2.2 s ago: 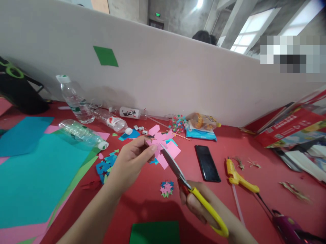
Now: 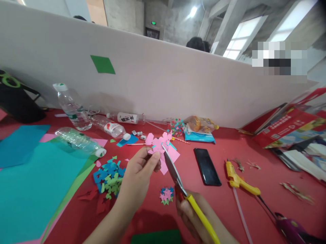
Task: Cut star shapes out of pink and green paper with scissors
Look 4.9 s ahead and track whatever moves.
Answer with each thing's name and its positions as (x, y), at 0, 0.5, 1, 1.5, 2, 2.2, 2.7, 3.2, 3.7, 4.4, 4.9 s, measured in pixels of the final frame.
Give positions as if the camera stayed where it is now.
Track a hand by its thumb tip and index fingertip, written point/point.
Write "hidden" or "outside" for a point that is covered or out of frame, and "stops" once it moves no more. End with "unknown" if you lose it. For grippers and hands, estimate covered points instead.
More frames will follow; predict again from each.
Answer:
left hand: (158, 151)/(156, 163) (156, 149)/(154, 158) (153, 148)/(152, 159) (154, 151)/(152, 161) (153, 151)/(157, 158) (154, 150)/(157, 158) (154, 151)/(157, 159) (155, 150)/(156, 159) stops
right hand: (181, 200)/(185, 215) (176, 198)/(180, 209) (180, 200)/(185, 210) (184, 201)/(188, 212) (188, 206)/(193, 217) (187, 204)/(190, 217) (188, 204)/(193, 215) (183, 201)/(188, 215) (187, 205)/(180, 208) (185, 201)/(185, 217) (180, 202)/(187, 214)

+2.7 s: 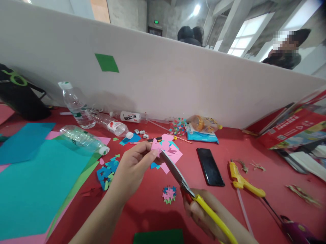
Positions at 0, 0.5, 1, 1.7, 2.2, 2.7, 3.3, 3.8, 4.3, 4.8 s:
right hand: (192, 204)/(197, 215) (187, 200)/(192, 215) (191, 205)/(184, 207) (189, 200)/(189, 217) (184, 202)/(191, 214) (183, 203)/(193, 213) (192, 201)/(192, 217) (187, 201)/(183, 215) (187, 202)/(185, 216) (190, 202)/(190, 216)

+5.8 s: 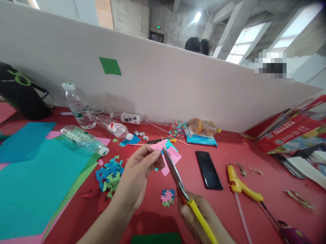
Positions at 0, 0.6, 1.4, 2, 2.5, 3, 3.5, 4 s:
yellow-handled scissors: (186, 197) (189, 199) (193, 202) (193, 202) (192, 201) (190, 197) (192, 199) (190, 196)
pink paper star cutout: (159, 147) (157, 151) (155, 155) (156, 155) (156, 155) (160, 152) (157, 155) (160, 151)
left hand: (159, 150)/(160, 157) (157, 152)/(156, 160) (154, 156)/(152, 163) (156, 157)/(153, 165) (156, 156)/(153, 164) (159, 152)/(157, 162) (157, 156)/(155, 163) (161, 152)/(159, 163)
right hand: (180, 203)/(184, 215) (186, 206)/(189, 220) (188, 209)/(185, 212) (188, 211)/(185, 218) (188, 211)/(182, 213) (190, 206)/(184, 212) (187, 205)/(192, 213) (188, 201)/(186, 217)

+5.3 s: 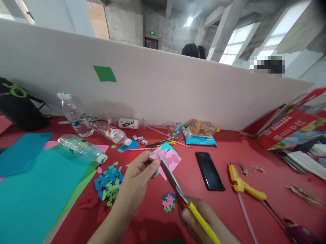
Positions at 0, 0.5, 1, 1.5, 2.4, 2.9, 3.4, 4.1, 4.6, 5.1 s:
yellow-handled scissors: (186, 202) (184, 197) (184, 198) (183, 191) (198, 171) (201, 168) (201, 168) (190, 183) (188, 197) (188, 197)
pink paper star cutout: (157, 157) (158, 154) (159, 157) (135, 176) (184, 187) (185, 182) (183, 183) (159, 154) (153, 153) (156, 156)
left hand: (161, 159)/(159, 168) (160, 157)/(162, 157) (163, 157)/(161, 163) (138, 178)/(133, 181) (188, 192)/(182, 201) (188, 184)/(183, 192) (184, 183)/(180, 190) (156, 155)/(155, 160) (151, 154)/(151, 160) (154, 157)/(154, 162)
right hand: (182, 205)/(185, 223) (181, 200)/(182, 218) (174, 198)/(179, 217) (174, 194)/(179, 213) (184, 182)/(189, 191) (186, 179)/(191, 186) (187, 177)/(190, 185) (183, 205)/(184, 202) (184, 217)/(186, 215) (184, 212)/(190, 214)

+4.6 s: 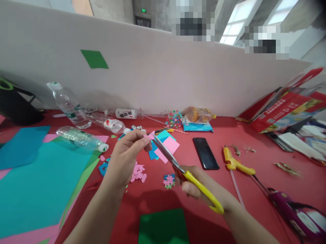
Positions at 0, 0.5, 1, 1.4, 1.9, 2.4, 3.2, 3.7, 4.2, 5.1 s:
right hand: (181, 187)/(183, 187) (180, 182)/(186, 186) (179, 179)/(188, 186) (176, 178)/(185, 187) (179, 177)/(183, 186) (177, 176)/(182, 187) (177, 177)/(182, 187) (175, 177)/(184, 185) (173, 181)/(187, 183) (181, 176)/(185, 187)

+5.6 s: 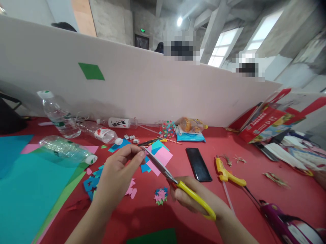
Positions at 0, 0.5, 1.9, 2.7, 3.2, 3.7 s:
yellow-handled scissors: (177, 182) (178, 184) (173, 188) (159, 191) (170, 174) (183, 166)
pink paper star cutout: (144, 152) (143, 153) (146, 148) (133, 157) (146, 187) hidden
left hand: (144, 151)/(143, 159) (143, 151)/(143, 158) (143, 151)/(144, 161) (131, 161)/(131, 170) (147, 186)/(147, 194) (158, 202)/(163, 185)
right hand: (174, 191)/(180, 200) (171, 193)/(180, 199) (170, 193)/(176, 205) (149, 196)/(159, 210) (162, 181)/(174, 185) (174, 168)/(171, 167)

